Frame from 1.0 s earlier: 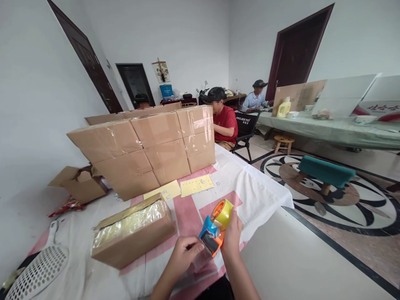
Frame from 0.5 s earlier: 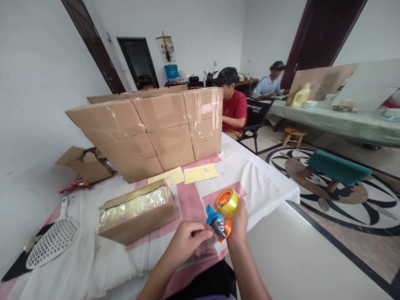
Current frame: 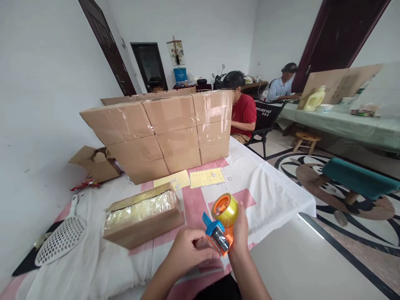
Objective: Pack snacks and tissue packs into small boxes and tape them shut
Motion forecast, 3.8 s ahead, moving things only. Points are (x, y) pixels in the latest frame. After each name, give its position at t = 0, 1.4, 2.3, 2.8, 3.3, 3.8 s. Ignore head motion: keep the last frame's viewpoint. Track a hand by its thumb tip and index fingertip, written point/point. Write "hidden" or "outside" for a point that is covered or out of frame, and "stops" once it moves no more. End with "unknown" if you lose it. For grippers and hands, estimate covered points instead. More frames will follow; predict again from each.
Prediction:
orange and blue tape dispenser: (221, 223) (216, 187) stops
left hand: (220, 257)/(208, 256) (140, 212)/(141, 224) (110, 204)/(119, 199) (102, 213)/(111, 202) (111, 217)/(119, 208) (120, 229)/(124, 217)
right hand: (238, 201)/(226, 207) (218, 172)/(215, 178) (145, 190)/(145, 195) (115, 199)/(113, 203) (112, 199)/(118, 199) (132, 200)/(139, 191)

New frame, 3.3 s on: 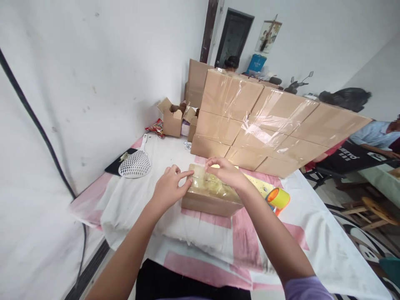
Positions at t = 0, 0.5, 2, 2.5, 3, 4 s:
small cardboard box with taped top: (211, 193) (211, 192) (327, 238) hidden hidden (307, 180)
left hand: (190, 178)/(193, 173) (194, 193)/(198, 184) (259, 196)/(257, 197) (234, 204)/(225, 207) (201, 154)/(193, 147) (196, 134)/(195, 133)
right hand: (205, 167)/(207, 169) (203, 172)/(210, 168) (342, 263)/(367, 257) unknown

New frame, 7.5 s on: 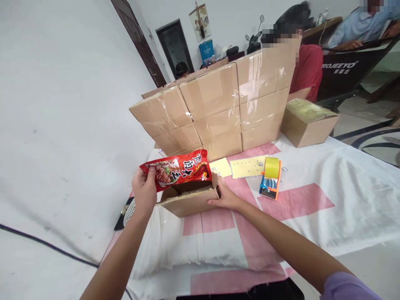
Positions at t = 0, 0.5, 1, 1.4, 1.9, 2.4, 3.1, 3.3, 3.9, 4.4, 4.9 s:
small cardboard box with tabbed flaps: (189, 197) (192, 188) (188, 190) (188, 190) (189, 189) (189, 190) (185, 190) (185, 190) (186, 193) (186, 194) (187, 196)
red snack packet: (177, 169) (191, 183) (192, 191) (189, 188) (196, 184) (195, 185) (178, 184) (178, 184) (178, 184) hidden hidden
left hand: (153, 166)/(153, 167) (176, 180)/(170, 180) (182, 195)/(176, 194) (150, 180)/(163, 180) (187, 191)/(187, 184) (188, 187)/(183, 191) (165, 209)/(170, 197) (168, 200)/(159, 187) (164, 193)/(158, 184) (195, 201)/(189, 184) (199, 201)/(192, 184)
right hand: (207, 204)/(210, 172) (208, 201)/(207, 177) (207, 203)/(212, 171) (208, 204)/(212, 171) (208, 204)/(212, 171) (207, 204)/(212, 170) (209, 181)/(207, 179) (210, 183)/(206, 167) (211, 174)/(207, 169) (211, 177)/(207, 177) (218, 179)/(215, 168)

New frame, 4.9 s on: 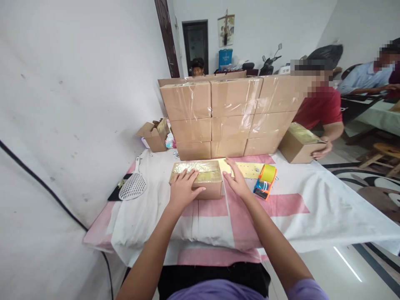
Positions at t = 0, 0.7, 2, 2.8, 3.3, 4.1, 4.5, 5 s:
orange and blue tape dispenser: (266, 181) (260, 182) (243, 202) (241, 199) (244, 199) (252, 198) (245, 199) (246, 198)
small cardboard box with tabbed flaps: (197, 179) (199, 178) (211, 186) stops
left hand: (203, 187)/(199, 171) (203, 183)/(196, 166) (241, 211)/(237, 212) (237, 212)/(232, 211) (242, 225)/(234, 223) (249, 222)/(241, 218) (245, 222)/(239, 219) (243, 220)/(241, 219)
right hand: (225, 171)/(224, 162) (259, 177)/(257, 177) (248, 192)/(242, 198) (245, 189)/(245, 201) (256, 189)/(251, 200) (266, 186)/(253, 189) (256, 185)/(248, 189) (259, 184)/(248, 190)

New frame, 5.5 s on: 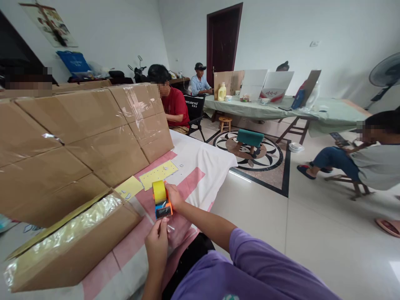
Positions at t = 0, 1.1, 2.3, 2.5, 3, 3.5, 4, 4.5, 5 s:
orange and blue tape dispenser: (162, 199) hidden (160, 202) (160, 202) (159, 203) (162, 181) (165, 177) (164, 174) (164, 174)
left hand: (166, 219)/(169, 222) (164, 218)/(168, 223) (168, 221)/(168, 227) (167, 222)/(167, 225) (165, 223)/(164, 226) (158, 223)/(159, 229) (148, 226)/(149, 225) (135, 235)/(137, 233) (100, 254)/(101, 249)

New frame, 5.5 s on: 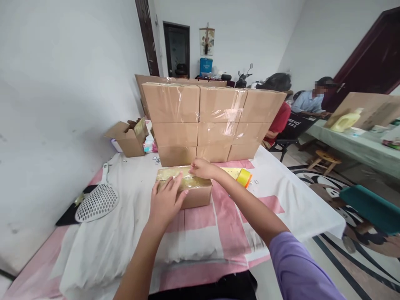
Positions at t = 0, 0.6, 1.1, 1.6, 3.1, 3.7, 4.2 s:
orange and blue tape dispenser: (244, 179) (244, 179) (240, 185) (255, 175) stops
small cardboard box with tabbed flaps: (184, 187) (184, 185) (165, 191) (160, 193) stops
left hand: (185, 188)/(183, 173) (193, 190)/(191, 176) (180, 207)/(181, 191) (175, 210)/(177, 191) (174, 206)/(178, 187) stops
right hand: (189, 171)/(192, 172) (209, 158)/(212, 153) (240, 175)/(245, 168) (252, 171)/(258, 162) (207, 177)/(204, 177) stops

